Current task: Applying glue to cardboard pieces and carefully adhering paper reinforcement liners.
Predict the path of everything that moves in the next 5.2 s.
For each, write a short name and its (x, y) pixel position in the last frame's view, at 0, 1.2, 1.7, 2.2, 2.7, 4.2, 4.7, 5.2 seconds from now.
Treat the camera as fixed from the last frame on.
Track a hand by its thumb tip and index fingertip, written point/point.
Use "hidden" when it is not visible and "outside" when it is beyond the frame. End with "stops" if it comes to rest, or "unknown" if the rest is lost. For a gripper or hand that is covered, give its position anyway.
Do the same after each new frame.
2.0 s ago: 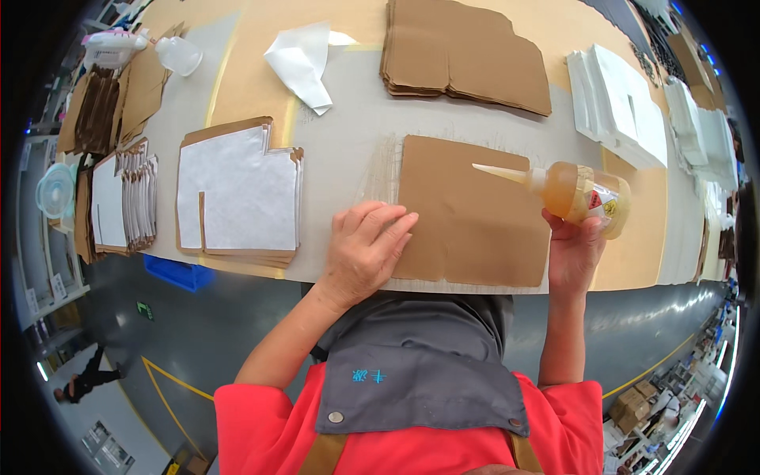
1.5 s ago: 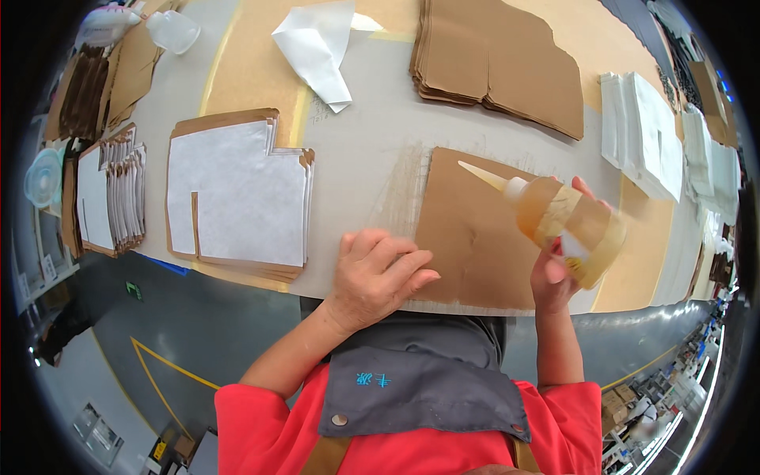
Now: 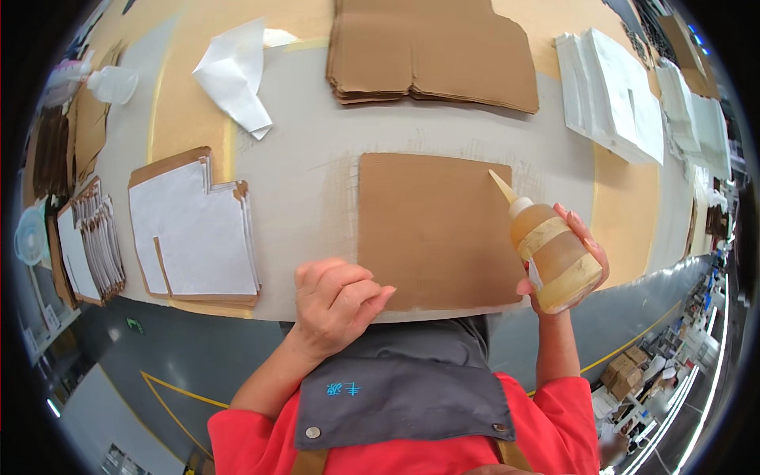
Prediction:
glue bottle with long nozzle: (549, 249) (590, 274) (582, 313) (569, 331) (540, 323) (526, 275) (520, 305) (558, 302)
left hand: (383, 287)/(374, 292) (401, 304)/(396, 307) (404, 318)/(399, 325) (414, 334)/(410, 342) (405, 338)/(400, 345) (393, 323)/(384, 327) (396, 330)/(387, 337) (399, 332)/(389, 336)
right hand: (505, 297)/(584, 241) (582, 304)/(618, 263) (576, 341)/(608, 298) (569, 356)/(592, 314) (546, 349)/(565, 299) (511, 316)/(556, 235) (510, 344)/(548, 264) (558, 339)/(574, 265)

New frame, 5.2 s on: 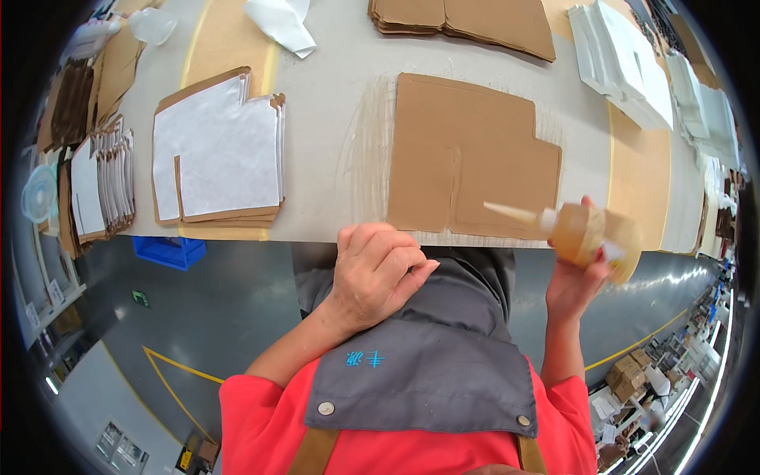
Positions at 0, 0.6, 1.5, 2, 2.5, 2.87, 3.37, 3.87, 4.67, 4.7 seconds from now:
glue bottle with long nozzle: (588, 236) (553, 185) (516, 218) (538, 103) (529, 102) (523, 136) (512, 192) (557, 213) hidden hidden
left hand: (427, 263)/(418, 261) (423, 258)/(414, 255) (421, 272)/(410, 271) (421, 261)/(409, 259) (421, 256)/(410, 253) (423, 261)/(411, 257) (421, 269)/(411, 269) (427, 271)/(417, 273) (478, 89)/(504, 79) (489, 81)/(515, 73)
right hand: (593, 268)/(599, 206) (568, 203)/(570, 154) (524, 249)/(531, 179) (560, 108)/(535, 85) (546, 101)/(527, 80) (545, 140)/(529, 103) (523, 216)/(517, 148) (587, 238)/(574, 180) (605, 35)/(614, 41) (600, 33)/(611, 39)

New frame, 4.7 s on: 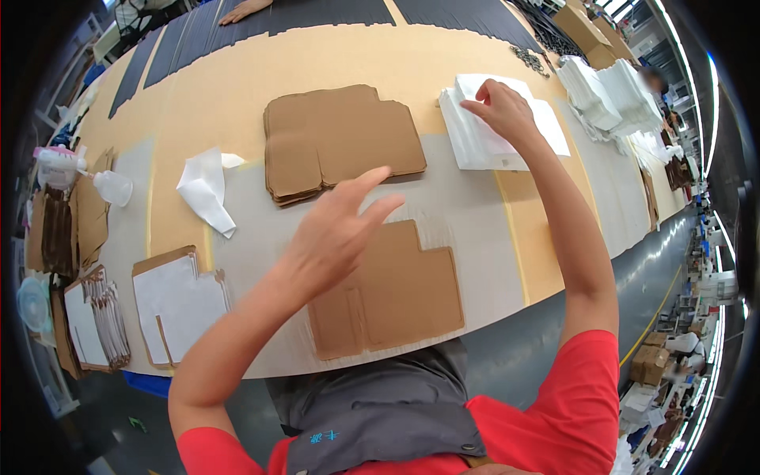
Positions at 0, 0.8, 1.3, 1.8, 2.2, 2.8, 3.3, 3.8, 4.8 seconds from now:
white slotted paper liner: (515, 118) (503, 116) (509, 114) (514, 119) (620, 125) (420, 239) (365, 286) (375, 313) (382, 293)
left hand: (363, 223)/(380, 209) (441, 136)/(454, 123) (455, 132)/(479, 127) (452, 132)/(473, 121) (453, 130)/(486, 118) (388, 137)/(441, 123) (275, 261)/(344, 236) (323, 325)/(329, 309) (334, 292)/(338, 278)
right hand: (469, 105)/(483, 102) (481, 98)/(486, 105) (559, 96)/(551, 99) (483, 93)/(492, 94) (664, 125)/(649, 111) (450, 169)/(435, 128) (461, 289)/(427, 273) (442, 316)/(432, 299) (446, 286)/(443, 271)

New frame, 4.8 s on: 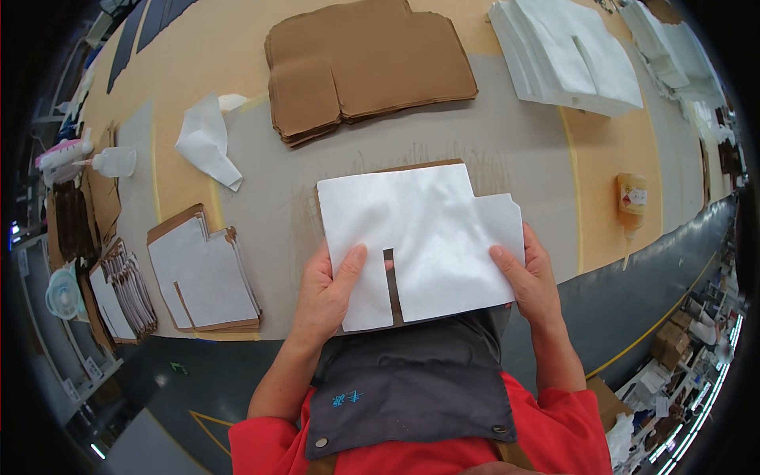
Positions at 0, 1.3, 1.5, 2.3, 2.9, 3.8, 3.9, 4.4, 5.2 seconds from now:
left hand: (363, 247)/(368, 228) (366, 248)/(354, 217) (366, 248)/(353, 216) (368, 251)/(352, 216) (370, 256)/(350, 218) (361, 285)/(346, 239) (361, 284)/(347, 239) (360, 284)/(345, 244) (418, 268)/(428, 227)
right hand: (496, 244)/(493, 222) (500, 241)/(498, 218) (500, 241)/(498, 217) (501, 240)/(498, 220) (499, 244)/(497, 222) (497, 247)/(508, 220) (498, 248)/(509, 220) (496, 248)/(509, 220) (508, 256)/(529, 220)

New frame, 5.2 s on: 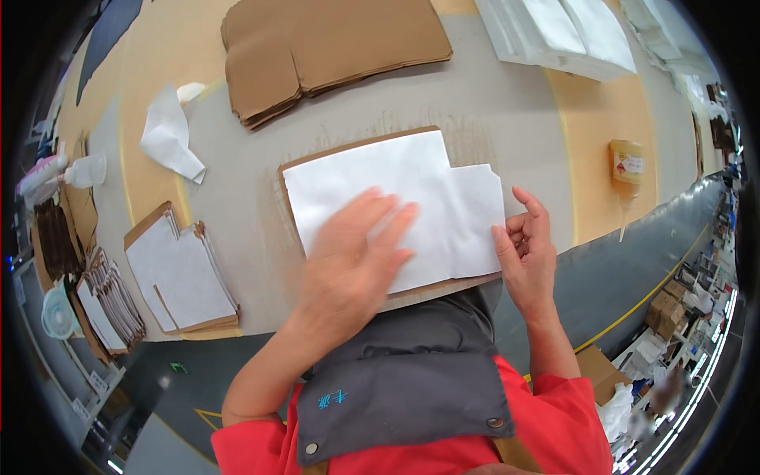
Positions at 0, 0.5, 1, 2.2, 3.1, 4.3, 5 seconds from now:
white backing sheet: hidden hidden hidden hidden hidden (303, 243) (326, 247)
left hand: (394, 249)/(401, 204) (463, 251)/(480, 206) (460, 259)/(486, 222) (336, 204)/(295, 149) (363, 182)/(343, 128) (279, 198)/(271, 168) (333, 206)/(326, 195)
right hand: (494, 230)/(515, 190) (489, 233)/(509, 194) (508, 225)/(531, 190) (422, 182)/(445, 112) (376, 200)/(384, 122) (353, 164)/(340, 165) (371, 186)/(355, 162)

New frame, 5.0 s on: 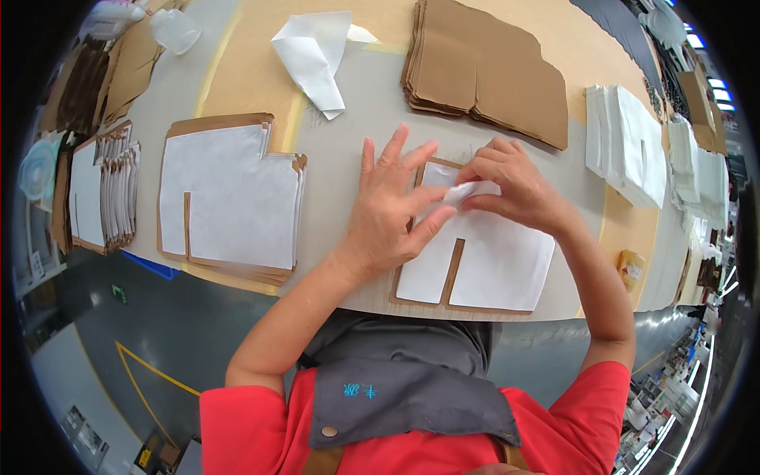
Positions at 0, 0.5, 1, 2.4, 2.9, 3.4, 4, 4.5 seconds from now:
brown notched cardboard piece: (475, 240) (475, 240) (475, 240) (475, 240) (496, 268) (473, 234) (231, 196) (231, 196)
white slotted paper liner: (477, 240) (477, 240) (477, 240) (477, 240) (498, 268) (475, 233) (232, 196) (232, 196)
white backing sheet: (477, 243) (501, 314) (608, 308) (580, 353) stops
left hand: (444, 213)/(441, 201) (430, 211)/(437, 189) (422, 199)/(445, 169) (352, 287)/(398, 275) (415, 249)/(403, 207) (380, 254)/(390, 231) (174, 206)/(151, 179) (246, 166)/(243, 155)
right hand: (471, 212)/(469, 187) (521, 318)/(521, 317) (647, 272)/(647, 257) (503, 182)/(520, 172) (560, 258)/(577, 245) (560, 235)/(572, 226) (266, 113)/(280, 97) (449, 104)/(459, 99)

